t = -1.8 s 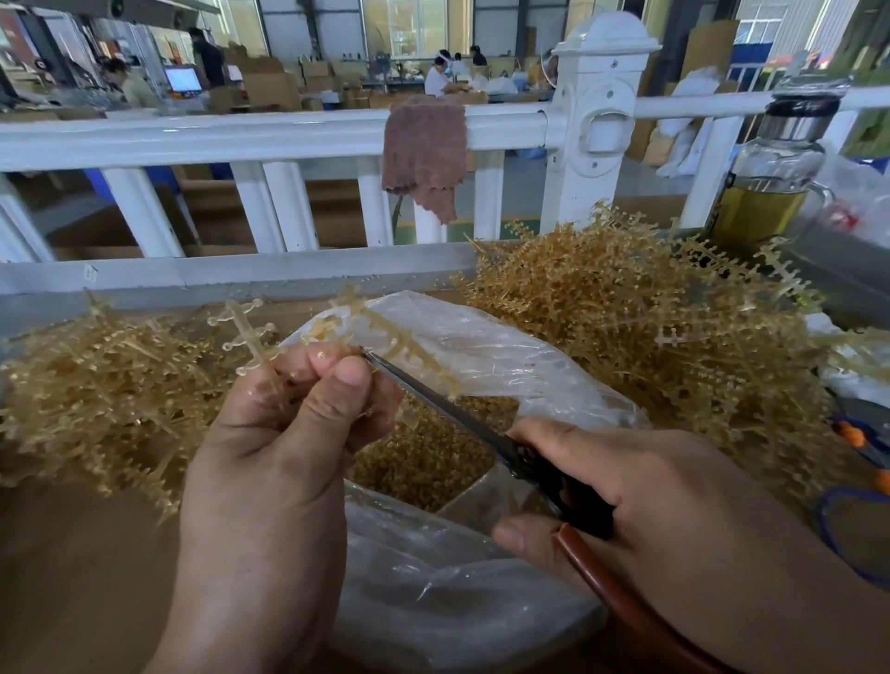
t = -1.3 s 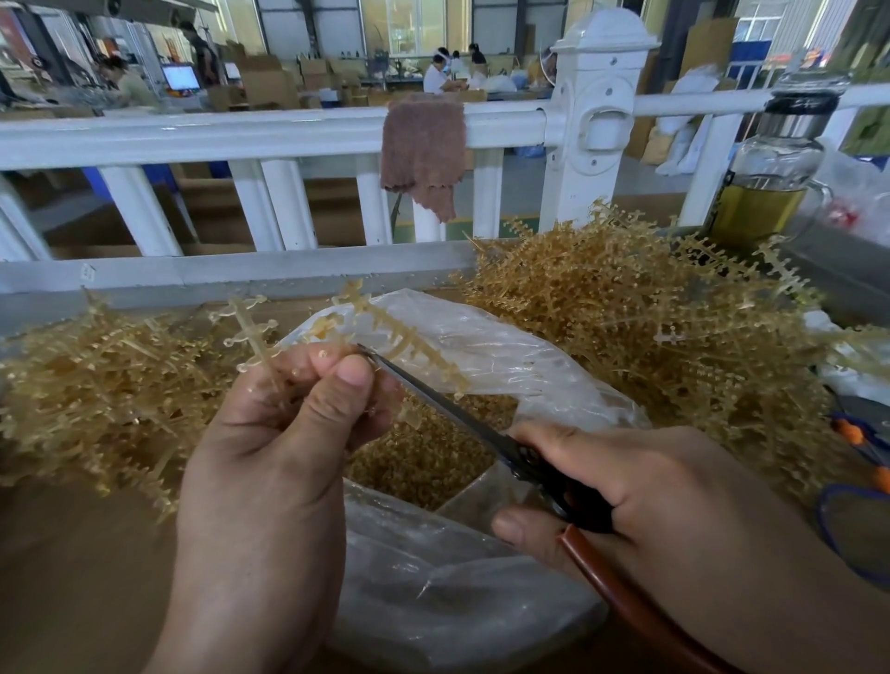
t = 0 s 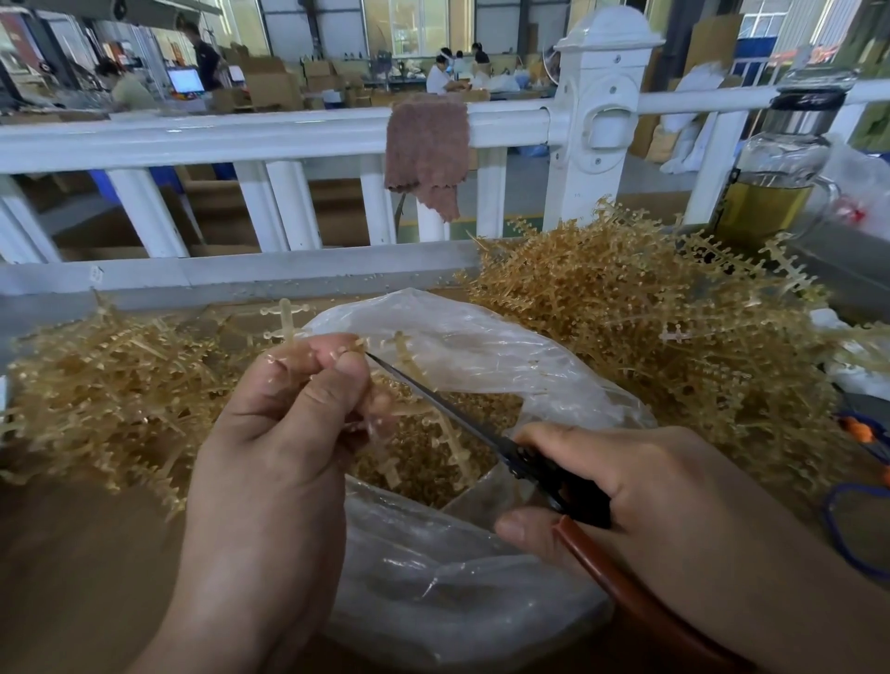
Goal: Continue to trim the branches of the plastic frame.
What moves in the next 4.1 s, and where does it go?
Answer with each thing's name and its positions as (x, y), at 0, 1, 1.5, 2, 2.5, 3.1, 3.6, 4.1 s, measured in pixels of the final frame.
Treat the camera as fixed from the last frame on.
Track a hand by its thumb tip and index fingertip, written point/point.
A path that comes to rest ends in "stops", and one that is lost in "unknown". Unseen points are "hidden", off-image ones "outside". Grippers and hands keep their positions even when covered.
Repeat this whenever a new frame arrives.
black scissors with red-brown handles: (534, 466) (522, 459) (524, 457) (526, 465) (528, 469) (623, 383) (640, 361) hidden
amber branched plastic frame: (375, 400) (384, 418) (385, 413) (397, 419) (405, 423) (496, 437) (520, 410) (381, 345)
left hand: (351, 361)/(366, 356) (356, 367)/(377, 378) (355, 363)/(372, 374) (373, 372)/(382, 383) (375, 376)/(386, 384) (484, 405)/(506, 431) (504, 466)/(475, 424) (354, 358)/(358, 375)
right hand: (500, 540)/(497, 454) (499, 527)/(498, 434) (497, 534)/(487, 417) (495, 537)/(494, 402) (492, 536)/(485, 449) (553, 434)/(550, 359) (587, 395)/(583, 317) unknown

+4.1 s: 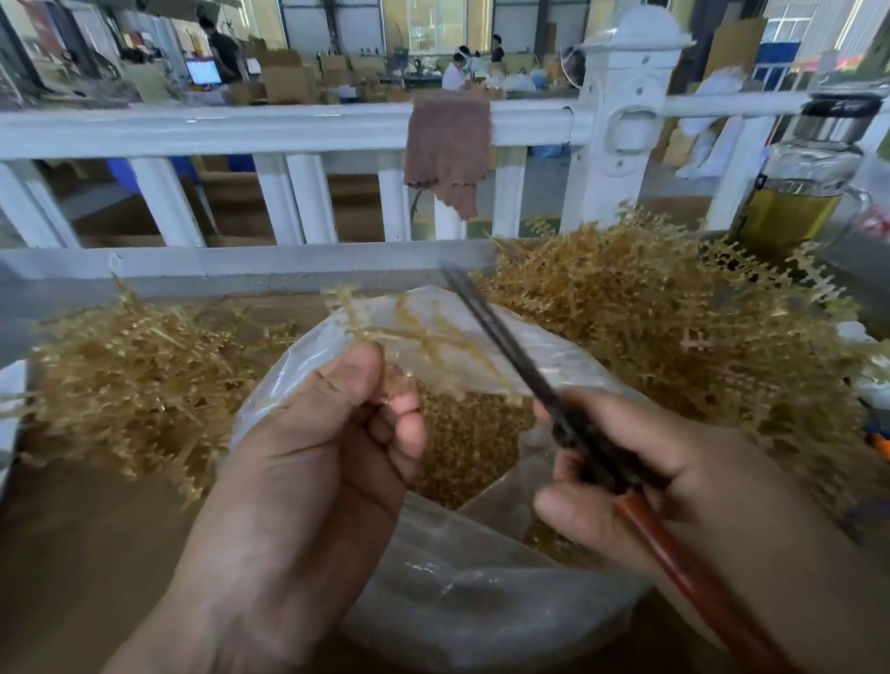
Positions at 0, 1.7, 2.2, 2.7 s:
amber branched plastic frame: (406, 342) (352, 308) stops
left hand: (378, 354)/(382, 372) (367, 354)/(358, 359) (363, 358)/(358, 360) (391, 343)/(384, 348)

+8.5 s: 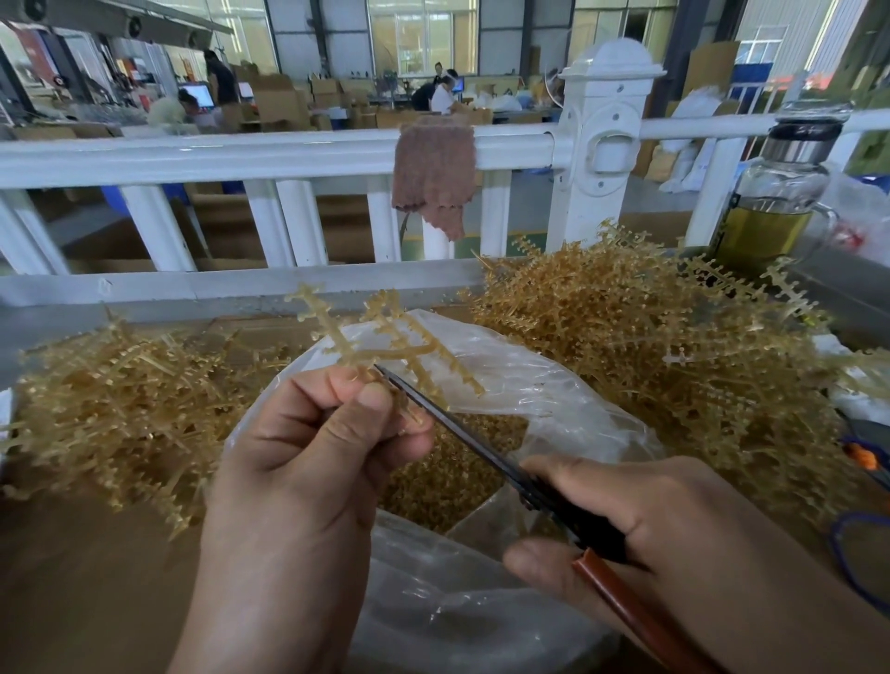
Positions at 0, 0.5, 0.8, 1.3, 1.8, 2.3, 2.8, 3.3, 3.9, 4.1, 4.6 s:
amber branched plastic frame: hidden (420, 392) (425, 397) (399, 360) (392, 353) (392, 349) (397, 353) (400, 351) (404, 350) stops

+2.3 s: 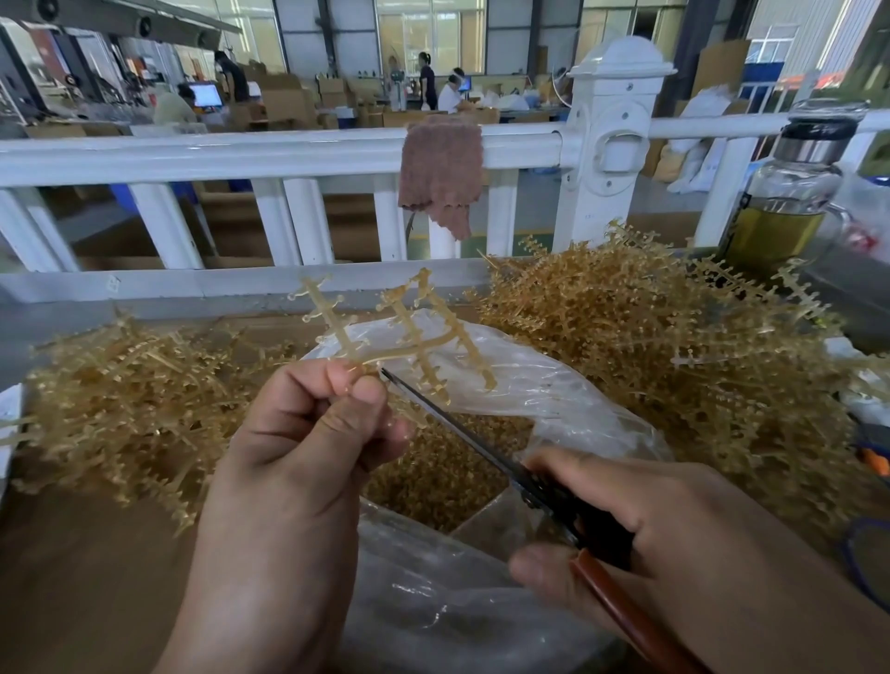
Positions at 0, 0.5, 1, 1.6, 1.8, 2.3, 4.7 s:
amber branched plastic frame: (398, 349) (402, 353) (406, 350) (409, 350) (411, 352) (414, 350) (456, 414)
left hand: (371, 394)/(368, 403) (377, 394)/(376, 406) (375, 396)/(378, 406) (400, 397)/(382, 410) (395, 396)/(382, 412) (385, 392)/(377, 408) (446, 440)/(417, 423)
right hand: (515, 612)/(490, 457) (518, 609)/(500, 434) (516, 590)/(498, 446) (525, 592)/(511, 434) (522, 602)/(484, 444) (525, 602)/(498, 427) unknown

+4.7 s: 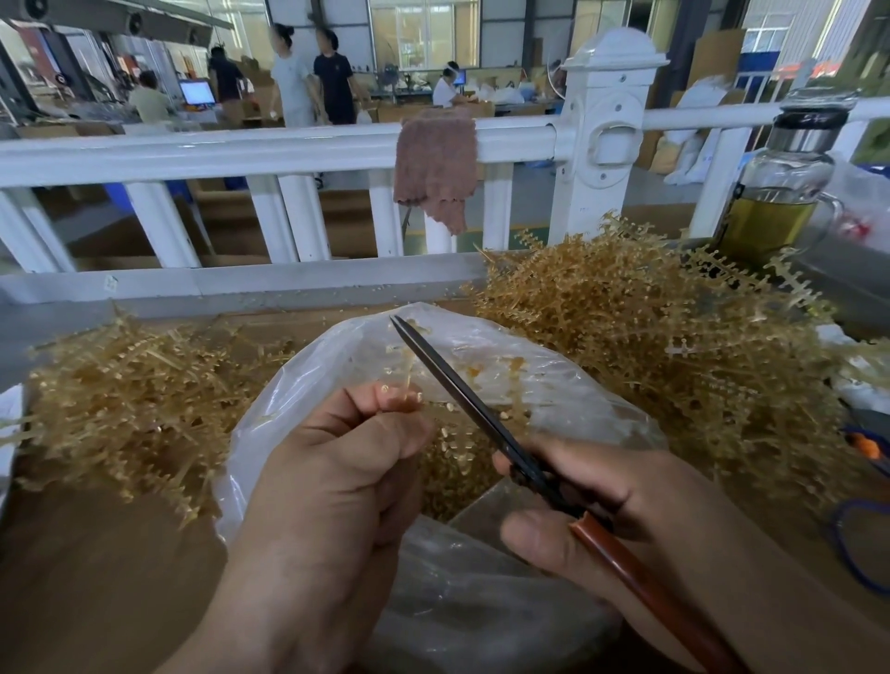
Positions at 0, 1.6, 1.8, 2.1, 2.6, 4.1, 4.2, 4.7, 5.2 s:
amber branched plastic frame: (452, 403) (404, 368) (403, 370) (402, 352) (399, 361) (412, 365) (411, 363) (435, 368) (438, 411)
left hand: (443, 429)/(414, 412) (373, 392)/(368, 389) (374, 383)/(368, 394) (387, 392)/(376, 398) (391, 392)/(384, 397) (390, 390)/(387, 405) (389, 392)/(385, 407) (403, 399)/(398, 410) (387, 389)/(397, 422)

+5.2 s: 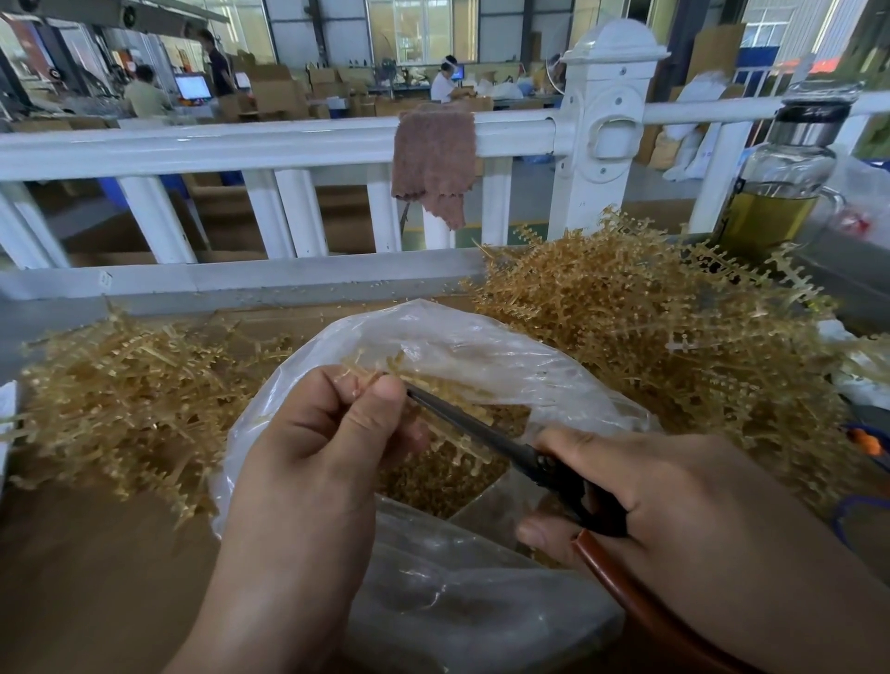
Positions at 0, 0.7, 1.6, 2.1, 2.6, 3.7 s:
amber branched plastic frame: (438, 407) (438, 403) (466, 399) (467, 398) (468, 399) (472, 441)
left hand: (386, 384)/(397, 418) (384, 373)/(398, 409) (398, 390)/(412, 415) (402, 386)/(415, 414) (410, 385)/(422, 414) (427, 412)/(437, 450)
right hand: (534, 541)/(522, 458) (533, 565)/(513, 411) (538, 550)/(517, 421) (538, 540)/(518, 443) (543, 564)/(508, 408) (541, 538)/(518, 479)

